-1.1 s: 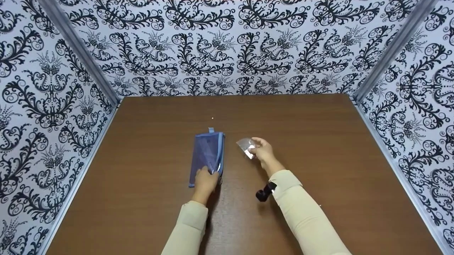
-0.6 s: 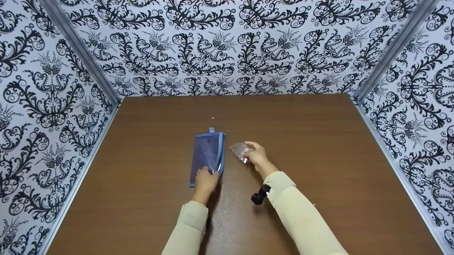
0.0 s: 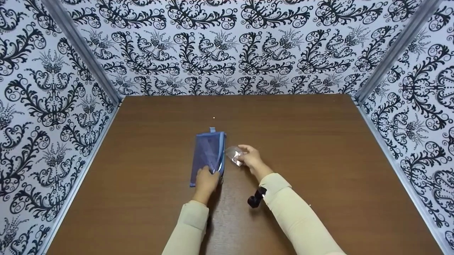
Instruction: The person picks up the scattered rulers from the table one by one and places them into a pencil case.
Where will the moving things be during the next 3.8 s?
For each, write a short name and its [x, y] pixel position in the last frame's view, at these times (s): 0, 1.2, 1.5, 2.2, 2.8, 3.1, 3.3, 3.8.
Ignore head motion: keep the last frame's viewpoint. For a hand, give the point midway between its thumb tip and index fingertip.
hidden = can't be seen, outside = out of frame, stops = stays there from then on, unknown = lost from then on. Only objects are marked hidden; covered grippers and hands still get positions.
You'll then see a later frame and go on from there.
clear plastic protractor: [234, 155] [227, 161] [224, 162] [221, 163] [217, 163] [215, 162] stops
right hand: [239, 155] [229, 160] [228, 160] [226, 159] [225, 162] stops

